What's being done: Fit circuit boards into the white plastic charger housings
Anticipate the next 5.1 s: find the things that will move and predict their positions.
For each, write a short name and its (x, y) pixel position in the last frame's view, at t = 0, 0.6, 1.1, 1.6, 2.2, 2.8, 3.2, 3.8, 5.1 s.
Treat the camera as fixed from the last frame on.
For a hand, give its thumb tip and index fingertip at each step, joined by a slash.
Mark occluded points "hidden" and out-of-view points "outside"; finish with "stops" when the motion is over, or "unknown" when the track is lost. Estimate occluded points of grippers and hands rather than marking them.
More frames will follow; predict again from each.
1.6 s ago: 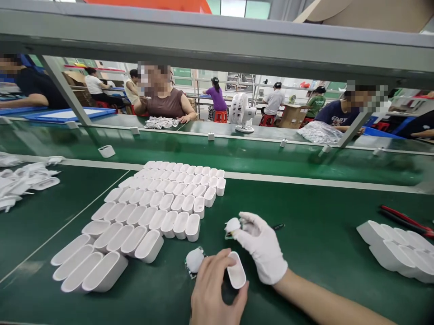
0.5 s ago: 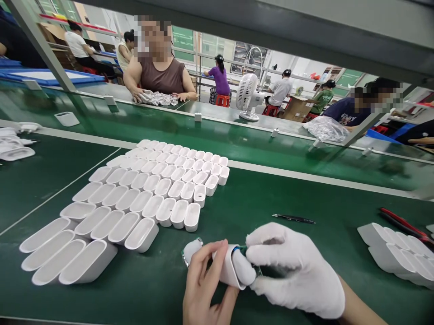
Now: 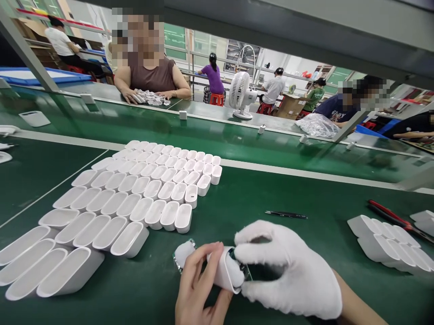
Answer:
white plastic charger housing: (228, 269) (232, 266) (235, 261) (232, 257) stops
green circuit board with white pad: (237, 270) (234, 266) (235, 260) stops
black tweezers: (286, 215) (286, 215) (265, 209) (259, 232) (254, 241) (249, 242) (265, 213) (245, 245) (247, 251)
left hand: (219, 272)/(224, 249) (232, 274)/(226, 242) (227, 267)/(227, 234) (225, 263)/(219, 228) (226, 264)/(219, 227) (228, 261)/(218, 228) (236, 272)/(229, 245) (255, 303)/(255, 274) (240, 262)/(222, 233)
right hand: (246, 280)/(233, 265) (237, 231)/(228, 233) (275, 216)/(268, 214) (264, 232)/(261, 230) (263, 238)/(257, 243) (265, 239)/(262, 250) (273, 213)/(267, 213) (255, 231)/(242, 235) (253, 236)/(253, 249)

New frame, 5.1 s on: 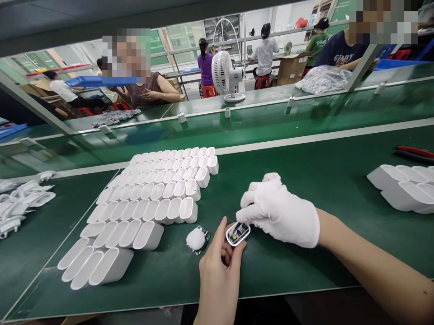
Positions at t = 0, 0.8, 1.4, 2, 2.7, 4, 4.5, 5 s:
white plastic charger housing: (237, 234) (238, 233) (240, 235) (238, 234) (217, 229) (246, 172) (260, 134) (180, 143)
green circuit board with white pad: (238, 234) (239, 233) (241, 235) (240, 234) (238, 216) hidden hidden hidden
black tweezers: (239, 226) (244, 219) (247, 218) (252, 197) (259, 193) stops
white plastic charger housing: (189, 209) (189, 209) (189, 209) (189, 209) (190, 209) (249, 247) (254, 244) (258, 244)
left hand: (242, 237)/(224, 216) (243, 239)/(226, 216) (242, 240)/(227, 217) (244, 238)/(225, 216) (189, 221)/(190, 218) (247, 254)/(250, 267) (249, 258)/(242, 224) (253, 260)/(246, 238)
right hand: (249, 212)/(251, 224) (259, 211)/(255, 216) (259, 208)/(260, 220) (262, 194)/(256, 204) (239, 222)/(234, 227) (258, 176)/(250, 167) (260, 135)/(263, 127) (203, 254)/(188, 253)

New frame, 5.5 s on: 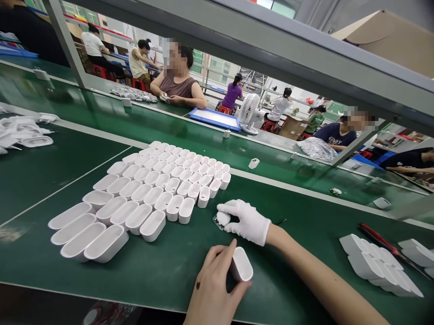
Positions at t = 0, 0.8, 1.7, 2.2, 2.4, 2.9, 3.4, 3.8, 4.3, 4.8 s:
white plastic charger housing: (241, 265) (225, 252) (231, 250) (238, 248) (242, 249) (251, 252) (241, 257) (238, 254) (258, 205) (279, 174)
green circuit board with white pad: (222, 218) (236, 263) (236, 258) (233, 260) (233, 264) (236, 268) hidden hidden hidden hidden
white plastic charger housing: (186, 209) (186, 209) (186, 209) (186, 209) (186, 209) (186, 209) (186, 209) (186, 209) (186, 209) (208, 241)
left hand: (236, 275)/(237, 240) (219, 256)/(219, 235) (219, 264)/(222, 234) (227, 262)/(223, 230) (230, 263)/(221, 232) (242, 266)/(211, 227) (239, 261)/(200, 229) (231, 261)/(201, 226) (204, 236)/(200, 217) (203, 245)/(208, 254)
right hand: (227, 231)/(215, 213) (239, 282)/(236, 247) (237, 263)/(237, 259) (236, 278)/(231, 260) (236, 278)/(227, 260) (235, 266)/(222, 245) (234, 253)/(228, 258) (237, 251)/(222, 242) (252, 208)/(248, 210) (278, 170)/(278, 171)

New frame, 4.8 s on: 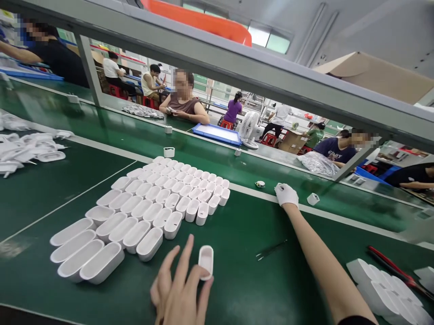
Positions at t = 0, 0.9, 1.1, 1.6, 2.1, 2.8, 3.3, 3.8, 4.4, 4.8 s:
black tweezers: (272, 249) (272, 249) (272, 249) (272, 249) (272, 249) (272, 249) (272, 249) (275, 253) (260, 251) (252, 254)
white plastic charger housing: (279, 190) (263, 188) stops
white plastic charger housing: (205, 262) (210, 285) (211, 292) (218, 290) (222, 291) (215, 296) (215, 291) (218, 285) (220, 289) (221, 288)
green circuit board with white pad: (260, 184) (245, 271) (241, 284) (238, 303) (231, 293) (228, 288) (226, 286) (219, 285) (221, 290) (221, 289)
left hand: (199, 266)/(204, 276) (214, 276)/(212, 280) (211, 281)/(208, 249) (209, 291)/(222, 259) (212, 290)/(228, 265) (224, 293)/(226, 260) (219, 297)/(220, 272) (219, 301)/(217, 248) (219, 297)/(225, 266) (219, 295)/(225, 266)
right hand: (278, 185)/(278, 186) (245, 281)/(244, 257) (242, 299)/(246, 264) (237, 316)/(244, 300) (233, 315)/(226, 296) (219, 311)/(217, 273) (235, 309)/(217, 282) (270, 242)/(280, 250) (250, 249)/(250, 257) (242, 251)/(241, 265)

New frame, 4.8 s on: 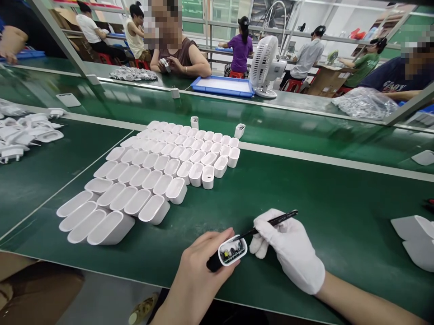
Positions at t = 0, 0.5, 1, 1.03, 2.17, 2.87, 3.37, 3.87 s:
black tweezers: (266, 225) (276, 226) (278, 229) (280, 228) (269, 228) (266, 195) (276, 215) (276, 215)
white plastic charger housing: (232, 250) (233, 250) (234, 250) (235, 250) (234, 249) (223, 248) (270, 271) (265, 263)
green circuit board with white pad: (233, 251) (233, 251) (234, 251) (235, 251) (235, 250) (226, 243) hidden hidden
left hand: (231, 255)/(235, 230) (233, 256)/(236, 230) (233, 256)/(237, 231) (233, 255)/(236, 231) (232, 256)/(237, 232) (223, 248)/(226, 228) (254, 241)/(257, 221) (262, 249)/(246, 213)
right hand: (253, 218)/(254, 230) (259, 217)/(260, 226) (259, 216)/(261, 227) (259, 217)/(261, 228) (251, 222)/(254, 233) (269, 209)/(269, 207) (268, 223)/(256, 231) (273, 235)/(244, 224)

